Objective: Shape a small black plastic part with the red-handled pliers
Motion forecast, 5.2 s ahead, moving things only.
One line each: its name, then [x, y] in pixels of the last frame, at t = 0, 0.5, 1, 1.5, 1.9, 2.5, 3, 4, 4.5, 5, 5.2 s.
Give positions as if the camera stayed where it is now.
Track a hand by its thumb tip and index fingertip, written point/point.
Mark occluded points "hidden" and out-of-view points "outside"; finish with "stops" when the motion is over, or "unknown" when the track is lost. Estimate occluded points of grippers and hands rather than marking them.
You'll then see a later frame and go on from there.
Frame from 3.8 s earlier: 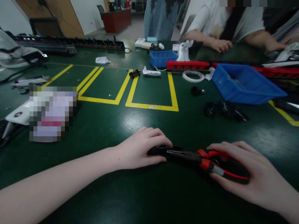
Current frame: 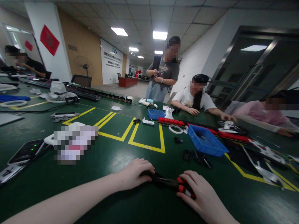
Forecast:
red-handled needle-nose pliers: [180, 185] [175, 170] [169, 168] [168, 171] stops
right hand: [179, 190]/[178, 176] [181, 169]/[172, 162] [163, 174]/[169, 167] [168, 166]/[167, 168] stops

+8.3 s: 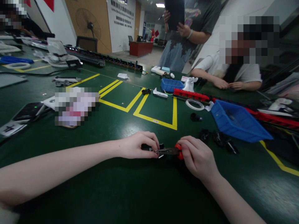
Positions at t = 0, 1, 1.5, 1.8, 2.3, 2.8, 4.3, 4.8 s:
red-handled needle-nose pliers: [179, 151] [179, 151] [179, 151] [178, 151] [176, 153] [181, 146] [177, 142] [177, 142]
small black plastic part: [156, 151] [156, 152] [154, 152] [154, 152] [155, 155] [157, 157] [154, 155] [154, 154]
left hand: [157, 158]/[156, 157] [155, 160]/[161, 152] [155, 162]/[160, 149] [156, 162]/[160, 152] [156, 165]/[158, 158] [155, 164]/[158, 159] [154, 163]/[157, 157] [155, 163]/[157, 157]
right hand: [182, 145]/[177, 146] [182, 145]/[178, 147] [182, 145]/[177, 147] [182, 145]/[177, 148] [178, 146]/[175, 149] [184, 142]/[181, 143] [161, 153]/[159, 156] [161, 153]/[158, 156]

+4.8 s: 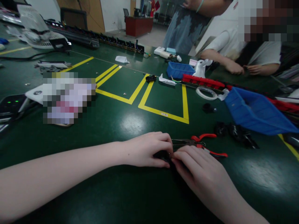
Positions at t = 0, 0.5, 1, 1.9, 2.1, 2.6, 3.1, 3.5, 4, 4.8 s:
red-handled needle-nose pliers: [197, 143] [197, 143] [197, 143] [198, 145] [198, 144] [206, 149] [203, 155] [201, 155] stops
small black plastic part: [168, 157] [167, 157] [167, 154] [172, 155] [172, 154] [169, 147] stops
left hand: [169, 167]/[171, 159] [169, 168]/[171, 159] [169, 167]/[178, 151] [168, 161]/[171, 156] [169, 160]/[172, 156] [169, 154]/[170, 149] stops
right hand: [178, 157]/[173, 159] [180, 159]/[172, 162] [176, 156]/[172, 163] [194, 151]/[195, 133] [195, 151]/[197, 132] [203, 155]/[208, 141] [199, 160]/[205, 144] [197, 160]/[202, 143] [196, 160]/[200, 145] [195, 160]/[200, 146]

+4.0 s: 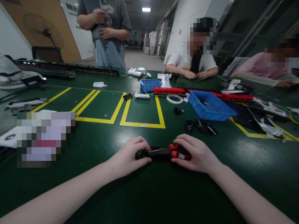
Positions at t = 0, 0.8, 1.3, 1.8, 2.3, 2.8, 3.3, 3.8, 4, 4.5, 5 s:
red-handled needle-nose pliers: [173, 151] [172, 152] [173, 153] [174, 152] [173, 151] [179, 148] [173, 163] [151, 193] [156, 200] [167, 212] [167, 207]
left hand: [150, 160]/[150, 156] [150, 159]/[151, 155] [150, 160]/[150, 157] [150, 160]/[151, 157] [150, 161]/[150, 158] [150, 161]/[152, 155] [168, 187]/[169, 163] [167, 190]/[167, 184] [173, 199]/[175, 198] outside/[195, 205] outside/[184, 192]
right hand: [173, 157]/[173, 144] [172, 157]/[173, 144] [172, 159]/[172, 145] [174, 158]/[172, 145] [174, 157]/[174, 143] [177, 153]/[179, 139] [170, 172]/[176, 147] [160, 203]/[154, 180] [166, 202]/[160, 178] [178, 220]/[173, 178] [178, 215]/[171, 177]

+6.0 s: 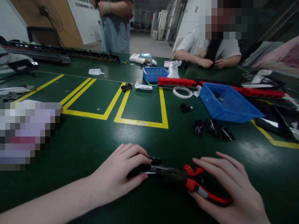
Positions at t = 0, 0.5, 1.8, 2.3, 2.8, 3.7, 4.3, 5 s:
red-handled needle-nose pliers: [190, 177] [182, 179] [184, 179] [185, 182] [182, 177] [185, 171] [187, 172] [181, 180]
small black plastic part: [149, 165] [150, 168] [147, 171] [147, 169] [148, 168] [149, 171] [147, 171] [146, 166]
left hand: [144, 172]/[152, 165] [143, 176]/[150, 174] [145, 180]/[148, 176] [146, 176]/[150, 176] [146, 174]/[150, 175] [145, 175]/[148, 176] [147, 182]/[149, 180] [146, 176]/[151, 176]
right hand: [195, 183]/[194, 160] [189, 183]/[186, 161] [203, 180]/[189, 167] [204, 184]/[192, 169] [193, 181]/[185, 163] [186, 182]/[187, 166] [187, 180]/[183, 163] [177, 189]/[181, 171]

